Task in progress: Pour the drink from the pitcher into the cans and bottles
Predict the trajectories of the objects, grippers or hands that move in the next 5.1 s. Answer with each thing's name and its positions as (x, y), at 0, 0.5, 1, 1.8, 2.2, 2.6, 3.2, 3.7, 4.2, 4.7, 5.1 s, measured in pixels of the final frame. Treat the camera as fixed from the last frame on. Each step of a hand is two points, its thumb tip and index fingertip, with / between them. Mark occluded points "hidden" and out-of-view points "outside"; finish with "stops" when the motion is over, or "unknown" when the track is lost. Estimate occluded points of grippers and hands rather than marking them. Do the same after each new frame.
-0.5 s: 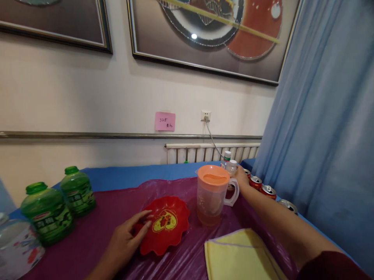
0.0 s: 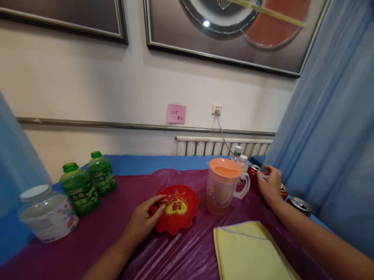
clear plastic bottle with white and pink label: (49, 215) (49, 215) (49, 215) (71, 204) (82, 198) (165, 190) (172, 198) (175, 202) (177, 204) stops
white bottle cap: (36, 192) (36, 192) (36, 192) (54, 184) (63, 180) (179, 184) (192, 198) (194, 204) (195, 208) stops
left hand: (164, 206)/(166, 198) (141, 191)/(139, 188) (135, 183)/(134, 183) unknown
right hand: (258, 173)/(262, 168) outside outside outside (159, 272)/(152, 276) (167, 247)/(161, 240) (188, 203)/(192, 199) (192, 210)/(193, 208) (194, 215)/(195, 205) (198, 213)/(198, 200) (197, 217)/(201, 191)

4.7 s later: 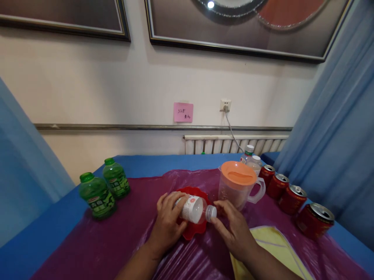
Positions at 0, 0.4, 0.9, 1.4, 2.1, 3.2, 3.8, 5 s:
clear plastic bottle with white and pink label: (191, 208) (192, 208) (193, 208) (192, 208) (188, 202) (185, 200) (185, 201) (185, 203)
white bottle cap: (212, 213) (212, 213) (212, 214) (215, 221) (218, 231) (216, 253) stops
clear pitcher with orange lid: (236, 186) (236, 186) (236, 186) (236, 186) (236, 186) hidden (241, 172) (220, 168)
left hand: (181, 218)/(189, 198) (181, 217)/(189, 197) (182, 217)/(189, 197) (182, 218)/(190, 198) (187, 213)/(184, 193) (187, 210)/(179, 194) (186, 214)/(180, 196) (187, 216)/(180, 197)
right hand: (212, 220)/(212, 206) (212, 223)/(215, 197) (211, 224)/(214, 201) (214, 226)/(215, 206) (220, 238)/(214, 229) unknown

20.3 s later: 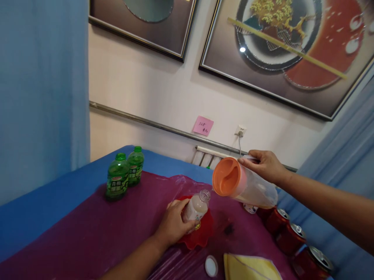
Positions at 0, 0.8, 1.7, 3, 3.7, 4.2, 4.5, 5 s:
white bottle cap: (211, 266) (211, 266) (211, 266) (211, 266) (211, 266) (211, 266) (210, 261) (217, 201)
clear pitcher with orange lid: (245, 184) (244, 185) (244, 186) (238, 194) (237, 199) (245, 200) stops
left hand: (195, 222)/(193, 201) (195, 223)/(193, 202) (195, 224)/(193, 202) (194, 224)/(193, 202) (193, 213)/(187, 197) stops
right hand: (238, 160)/(256, 166) (236, 161)/(256, 167) (236, 162)/(255, 167) (238, 170)/(254, 177) (259, 190)/(257, 204) (255, 222)/(255, 218) (213, 279)/(214, 269) (224, 203)/(221, 195)

